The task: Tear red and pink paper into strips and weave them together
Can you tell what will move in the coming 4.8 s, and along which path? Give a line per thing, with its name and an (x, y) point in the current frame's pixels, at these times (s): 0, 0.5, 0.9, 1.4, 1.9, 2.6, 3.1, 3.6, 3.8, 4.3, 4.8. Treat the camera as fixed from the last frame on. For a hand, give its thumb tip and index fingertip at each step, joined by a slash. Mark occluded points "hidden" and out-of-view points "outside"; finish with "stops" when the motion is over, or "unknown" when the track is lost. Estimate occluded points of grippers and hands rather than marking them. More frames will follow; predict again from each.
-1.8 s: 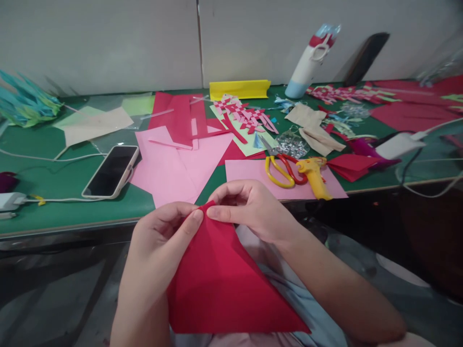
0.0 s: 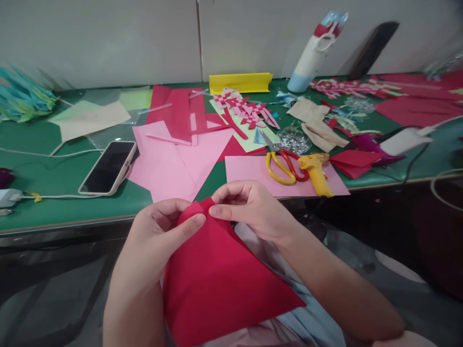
red paper sheet: (216, 276) (219, 271) (218, 270) (218, 270) (217, 269) (218, 269) (218, 268) (216, 267) (211, 266) (214, 239) (215, 256)
red paper strip: hidden hidden (205, 201) (206, 201) (206, 201) (208, 201) (211, 202) (215, 201) (200, 193) (196, 178) (181, 197)
left hand: (207, 217)/(199, 215) (208, 213)/(202, 211) (209, 216)/(203, 215) (206, 214)/(200, 216) (205, 214)/(200, 215) (200, 213)/(195, 214) (198, 210)/(193, 211) (196, 206)/(188, 206) (189, 201)/(184, 199) (157, 206)/(160, 209) (189, 220)/(190, 216)
right hand: (210, 214)/(212, 206) (209, 210)/(212, 203) (211, 213)/(212, 205) (210, 212)/(212, 205) (212, 216)/(213, 206) (214, 217)/(216, 207) (214, 216)/(217, 208) (216, 220)/(217, 210) (215, 220)/(213, 210) (206, 208)/(212, 203) (188, 225)/(195, 219)

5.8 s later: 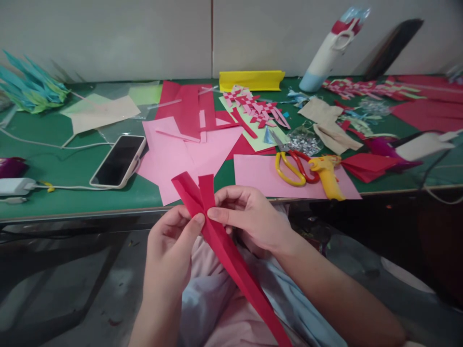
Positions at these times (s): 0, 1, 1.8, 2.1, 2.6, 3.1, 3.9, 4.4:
red paper sheet: (228, 254) (229, 254) (232, 254) (232, 255) (231, 248) (229, 245) (229, 243) (227, 242)
red paper strip: (208, 192) (206, 189) (212, 186) (215, 191) (212, 178) (208, 181) (213, 180) (212, 175)
left hand: (204, 213)/(202, 220) (203, 211)/(200, 220) (200, 207)/(197, 214) (197, 206)/(193, 213) (216, 218)/(213, 218) (217, 218)/(209, 221) (217, 213)/(207, 219) (214, 214)/(206, 214)
right hand: (208, 218)/(213, 209) (213, 223)/(216, 215) (215, 228)/(219, 219) (216, 230)/(218, 219) (218, 222)/(220, 214) (217, 222)/(219, 213) (219, 222)/(222, 217) (220, 227)/(223, 219)

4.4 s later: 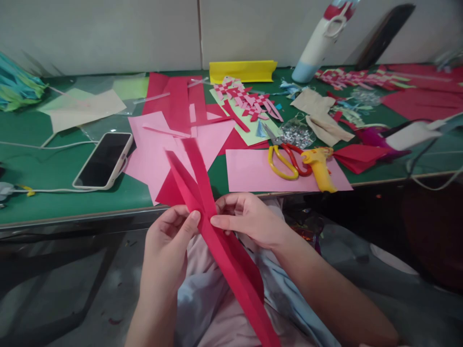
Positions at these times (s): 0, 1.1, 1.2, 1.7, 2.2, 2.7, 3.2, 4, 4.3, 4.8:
red paper sheet: (217, 241) (214, 234) (214, 235) (213, 231) (207, 223) (204, 213) (201, 206) (199, 198) (199, 196) (200, 194)
red paper strip: (200, 173) (203, 172) (204, 168) (206, 175) (201, 172) (208, 172) (211, 173) (216, 171) stops
left hand: (203, 213)/(195, 213) (210, 219)/(200, 218) (209, 218)/(198, 217) (208, 216)/(197, 215) (204, 213)/(193, 212) (209, 216)/(197, 213) (208, 215)/(196, 211) (211, 217)/(199, 213) stops

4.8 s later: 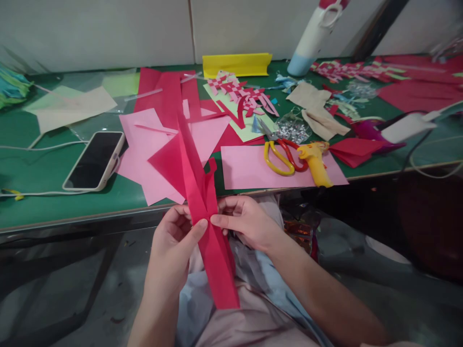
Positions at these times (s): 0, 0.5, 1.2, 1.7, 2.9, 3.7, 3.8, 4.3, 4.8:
red paper sheet: (194, 193) (192, 191) (192, 185) (193, 181) (188, 175) (188, 172) (191, 171) (189, 169) (190, 166)
red paper strip: (212, 168) (212, 165) (212, 162) (215, 157) (207, 167) (207, 160) (212, 158) (226, 157) (206, 150)

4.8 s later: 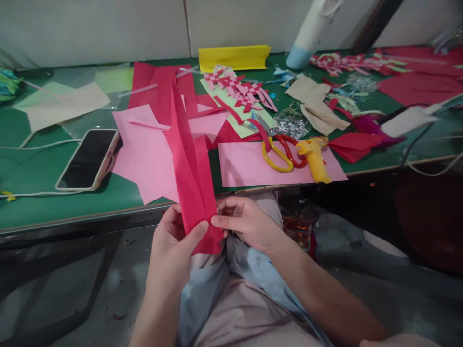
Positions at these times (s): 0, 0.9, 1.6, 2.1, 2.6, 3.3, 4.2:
red paper sheet: (186, 164) (187, 161) (175, 157) (178, 157) (181, 156) (190, 101) (189, 158)
red paper strip: (202, 147) (200, 144) (211, 148) (220, 145) (224, 134) hidden (228, 55)
left hand: (209, 219)/(194, 206) (211, 219)/(194, 206) (207, 217)/(192, 205) (208, 217)/(194, 205) (205, 218)/(191, 203) (168, 165)/(158, 150) (167, 186)/(165, 183)
right hand: (211, 223)/(214, 217) (212, 224)/(213, 217) (211, 225)/(215, 220) (213, 222)/(217, 219) (219, 215)/(222, 214) (263, 138)/(261, 150) (208, 156)/(217, 159)

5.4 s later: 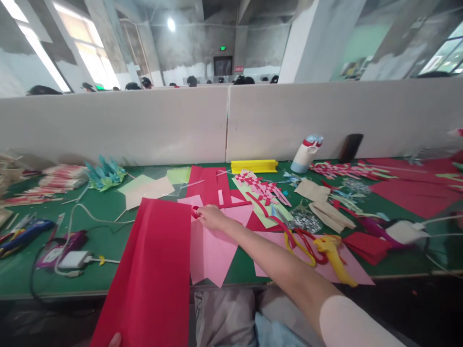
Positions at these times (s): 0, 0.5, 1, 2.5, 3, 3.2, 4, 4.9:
red paper sheet: hidden hidden hidden (200, 253) (202, 243) stops
red paper strip: (275, 220) (275, 220) (275, 220) (253, 200) (244, 202) (240, 203) (289, 217) (312, 213)
pink paper strip: (195, 212) (215, 228) (223, 219) stops
right hand: (200, 217)/(199, 220) (215, 215)/(216, 218) (240, 216)/(240, 218) (239, 208)/(241, 211) unknown

